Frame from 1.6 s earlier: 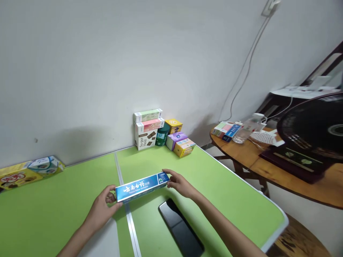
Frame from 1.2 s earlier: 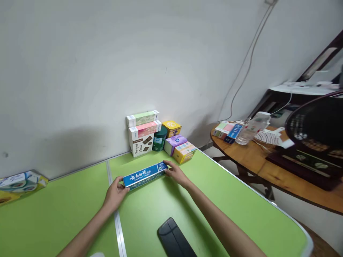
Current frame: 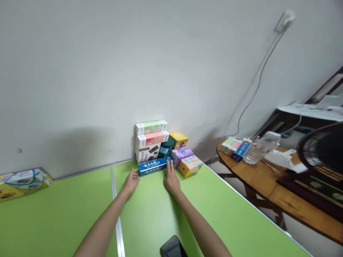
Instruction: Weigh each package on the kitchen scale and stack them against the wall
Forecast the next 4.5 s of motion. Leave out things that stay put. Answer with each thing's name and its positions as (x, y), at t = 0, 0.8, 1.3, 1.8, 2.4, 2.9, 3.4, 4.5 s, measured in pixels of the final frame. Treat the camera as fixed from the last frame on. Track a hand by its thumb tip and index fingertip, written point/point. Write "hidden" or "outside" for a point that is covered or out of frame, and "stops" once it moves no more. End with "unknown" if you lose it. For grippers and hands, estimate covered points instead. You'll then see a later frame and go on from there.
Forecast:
blue and white soap box: (23, 179) (23, 179) (32, 178) (51, 234) outside (115, 242) (168, 161) (167, 156)
left hand: (140, 179)/(139, 170) (33, 215)/(42, 194) (22, 185)/(33, 172) (38, 248)/(48, 230) unknown
right hand: (168, 175)/(168, 162) (55, 212)/(47, 202) (40, 179)/(36, 172) (65, 234)/(60, 225) outside (139, 246)/(132, 228) (174, 174)/(178, 162) (165, 176)/(161, 172)

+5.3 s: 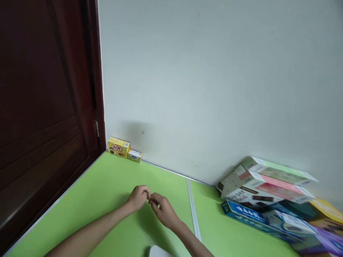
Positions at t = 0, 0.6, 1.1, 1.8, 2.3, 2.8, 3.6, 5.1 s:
yellow and white soap box: (135, 156) (135, 156) (135, 155) (160, 246) outside outside (259, 206) (255, 208)
left hand: (145, 195)/(149, 199) (134, 169)/(137, 164) (131, 168)/(132, 158) (137, 239)/(144, 234) unknown
right hand: (152, 201)/(148, 205) (141, 173)/(137, 167) (140, 160)/(138, 158) (175, 256)/(170, 246) outside outside outside/(275, 243) (161, 224)/(154, 220)

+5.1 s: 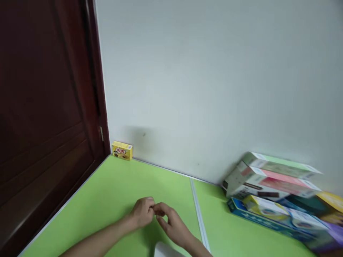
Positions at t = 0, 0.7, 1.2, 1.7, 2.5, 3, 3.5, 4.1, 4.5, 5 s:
yellow snack box with red logo: (122, 151) (121, 150) (118, 154) (170, 234) (199, 246) (218, 253) (293, 236) (299, 230) (307, 233) (304, 232)
left hand: (148, 206)/(153, 212) (123, 206)/(127, 207) (122, 205)/(127, 207) (121, 227)/(128, 210) unknown
right hand: (161, 216)/(155, 214) (127, 157)/(125, 150) (124, 157)/(125, 153) (190, 245)/(184, 222) outside outside outside/(328, 251) outside/(324, 250) outside outside

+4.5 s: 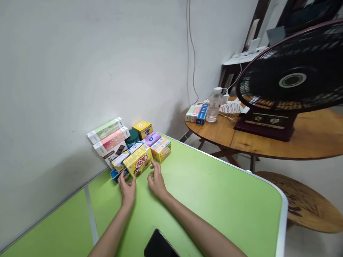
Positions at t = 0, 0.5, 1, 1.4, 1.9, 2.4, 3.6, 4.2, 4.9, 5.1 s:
yellow snack box with red logo: (138, 161) (139, 161) (123, 200) outside outside outside outside outside stops
left hand: (133, 177)/(124, 171) (136, 173)/(127, 167) (107, 225)/(105, 204) outside outside outside outside outside outside outside/(133, 243)
right hand: (150, 176)/(150, 160) (151, 174)/(150, 163) (145, 200)/(140, 182) outside outside outside outside outside outside outside

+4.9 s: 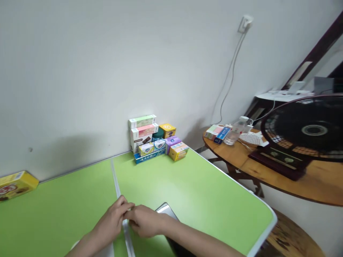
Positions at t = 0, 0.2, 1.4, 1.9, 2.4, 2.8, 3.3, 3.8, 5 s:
yellow and white soap box: (146, 149) (146, 149) (126, 206) (100, 252) (73, 232) (23, 208) (10, 198) (9, 199) (5, 202)
left hand: (126, 213)/(138, 209) (143, 203)/(155, 199) (115, 213)/(120, 204) outside/(89, 242) (53, 252)/(57, 229) (27, 223)/(7, 216) (17, 207)/(6, 202) (22, 200)/outside (122, 191)/(128, 185)
right hand: (133, 225)/(124, 226) (152, 217)/(140, 209) (140, 216)/(135, 193) outside/(103, 242) (73, 232)/(73, 225) (32, 208)/(30, 202) (23, 198)/(17, 194) (23, 198)/(20, 190) (130, 189)/(123, 189)

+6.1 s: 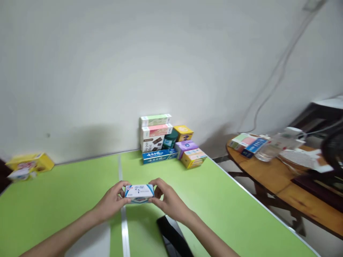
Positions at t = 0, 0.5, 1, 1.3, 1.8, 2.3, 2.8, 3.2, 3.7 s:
blue and white soap box: (139, 193) (98, 251) (70, 214) (40, 175) (33, 167) (33, 167) (30, 168) (30, 168) hidden
left hand: (129, 199)/(133, 188) outside/(79, 233) (41, 230)/(49, 211) (30, 198)/(17, 188) (41, 178)/(25, 174) (41, 181)/(29, 172) (52, 218)/(62, 212) (110, 216)/(110, 225) (154, 168)/(159, 162)
right hand: (152, 199)/(150, 187) outside/(107, 234) (60, 213)/(63, 207) (35, 177)/(37, 173) (28, 168)/(31, 163) (32, 168)/(30, 163) (56, 209)/(51, 208) (119, 214)/(112, 208) (168, 187)/(163, 179)

